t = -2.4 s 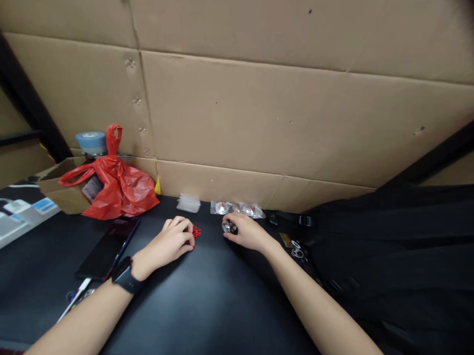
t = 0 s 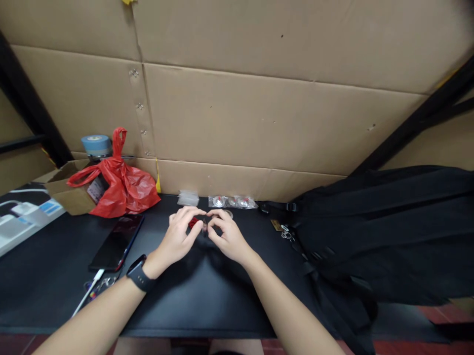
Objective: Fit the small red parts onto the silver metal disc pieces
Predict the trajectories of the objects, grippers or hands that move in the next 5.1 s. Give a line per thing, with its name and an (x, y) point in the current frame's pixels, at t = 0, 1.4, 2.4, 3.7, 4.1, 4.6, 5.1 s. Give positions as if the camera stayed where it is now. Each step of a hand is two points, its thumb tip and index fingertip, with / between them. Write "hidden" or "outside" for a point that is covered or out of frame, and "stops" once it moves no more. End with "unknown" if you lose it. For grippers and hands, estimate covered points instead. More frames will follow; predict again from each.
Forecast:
silver metal disc: (205, 226) (223, 245) (223, 245) (223, 245) (223, 245) (224, 241) (211, 225)
silver metal disc: hidden (227, 215) (207, 218) (205, 222) (207, 227) (208, 229) (207, 224)
small red part: (203, 226) (226, 240) hidden hidden hidden (225, 239) (213, 224)
left hand: (202, 224)/(206, 219) (200, 227)/(199, 229) (204, 223)/(205, 222) (202, 220)/(204, 219) (207, 229)/(207, 230) (205, 229)/(205, 232) (206, 227)/(206, 227)
right hand: (208, 228)/(207, 233) (225, 218)/(226, 213) (207, 231)/(211, 219) (209, 221)/(207, 226) (210, 225)/(210, 228) (227, 239)/(226, 241) (211, 226)/(212, 228)

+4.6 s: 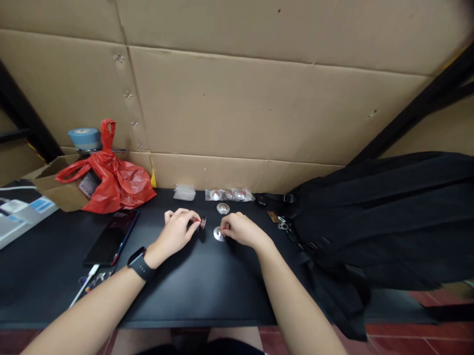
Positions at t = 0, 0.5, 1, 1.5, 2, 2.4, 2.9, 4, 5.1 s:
silver metal disc: (219, 234) (204, 218) (203, 217) (216, 203) (231, 199) (227, 211) (231, 218) (238, 239) (216, 224)
silver metal disc: (203, 223) (202, 218) (201, 217) (215, 202) (228, 197) (222, 210) (225, 217) (236, 241) (214, 224)
small red part: (221, 232) (208, 218) (208, 217) (221, 205) (224, 208) (227, 211) (231, 218) (238, 233) hidden
small red part: (200, 223) (198, 217) (197, 216) (210, 205) (224, 199) (217, 212) (221, 224) hidden hidden
small clear plastic bag: hidden hidden hidden hidden (205, 217) (223, 237) (223, 240) (218, 228) (217, 232)
left hand: (199, 222)/(200, 226) (200, 220)/(201, 220) (199, 216)/(200, 217) (179, 206)/(184, 198) (195, 217)/(197, 216) (222, 252)/(219, 239) (223, 260)/(234, 252) (219, 261)/(230, 250) (217, 261)/(227, 256)
right hand: (223, 232)/(222, 233) (205, 219)/(206, 221) (201, 229)/(201, 209) (213, 213)/(215, 198) (225, 208)/(226, 194) (221, 222)/(220, 205) (226, 230)/(222, 216) (232, 253)/(233, 237) (224, 227)/(220, 224)

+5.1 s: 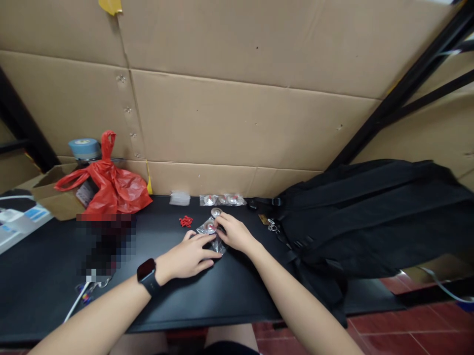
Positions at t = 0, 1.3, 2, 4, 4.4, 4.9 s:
left hand: (212, 262)/(222, 258) (202, 230)/(198, 236) (201, 234)/(206, 224) (187, 219)/(189, 221) (186, 219)/(186, 222) (194, 228)/(195, 222)
right hand: (219, 230)/(215, 228) (218, 230)/(219, 236) (217, 233)/(211, 222) (216, 217)/(216, 212) (217, 216)/(216, 210) (209, 220)/(209, 213)

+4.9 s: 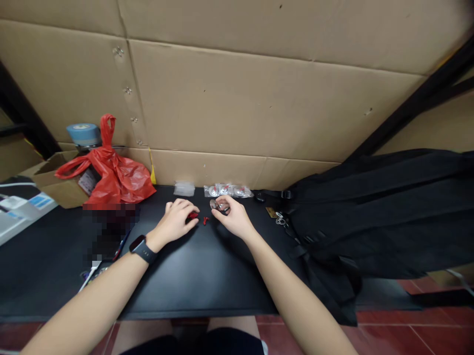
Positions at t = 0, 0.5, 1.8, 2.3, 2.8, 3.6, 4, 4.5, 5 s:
silver metal disc: (220, 206) (221, 206) (207, 215) stops
left hand: (198, 219)/(199, 214) (205, 224)/(210, 225) (204, 218)/(206, 218) (204, 218)/(207, 220) (202, 218)/(203, 216) (202, 218)/(207, 219) (202, 216)/(203, 218) (202, 215)/(200, 218) (202, 217)/(206, 215)
right hand: (214, 211)/(214, 204) (217, 214)/(217, 203) (209, 227)/(209, 206) (208, 228)/(209, 207) (207, 227)/(208, 207) (208, 225)/(208, 208) (207, 226)/(208, 210) (204, 224)/(206, 212) (205, 221)/(209, 209)

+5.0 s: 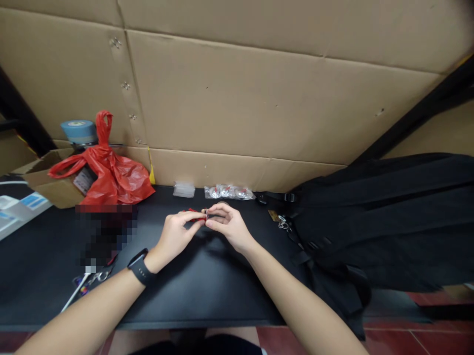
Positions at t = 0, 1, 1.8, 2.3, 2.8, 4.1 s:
silver metal disc: (207, 216) (201, 220) (203, 220) (205, 220) (203, 221) (212, 250)
small red part: (204, 216) hidden (201, 218) (204, 219) (203, 220) (213, 248)
left hand: (202, 220)/(207, 218) (200, 220)/(202, 223) (201, 218)/(201, 221) (202, 219)/(202, 222) (201, 226)/(207, 218) (190, 211)/(194, 209)
right hand: (206, 225)/(210, 212) (202, 233)/(206, 215) (206, 224)/(205, 221) (208, 219)/(207, 222) (208, 220)/(206, 225) (222, 207)/(224, 204)

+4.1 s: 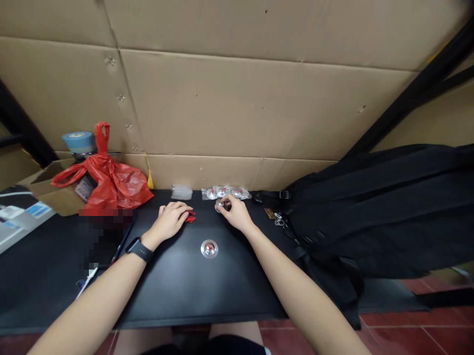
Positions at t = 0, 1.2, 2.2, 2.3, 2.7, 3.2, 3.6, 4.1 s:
silver metal disc: (221, 206) (220, 205) (204, 213) stops
small red part: hidden (196, 208) (203, 215) (202, 214) (201, 217) (198, 218) (196, 216) hidden
left hand: (188, 212)/(191, 211) (194, 215)/(198, 213) (199, 214)/(199, 213) (199, 214)/(199, 214) (197, 216)/(199, 216) (195, 217)/(198, 218) (194, 216)/(195, 215) (196, 214)/(192, 213)
right hand: (219, 208)/(221, 205) (214, 209)/(216, 206) (206, 223)/(209, 207) (206, 224)/(209, 207) (205, 225)/(208, 209) (201, 227)/(206, 210) (199, 226)/(206, 212) (205, 217)/(203, 219)

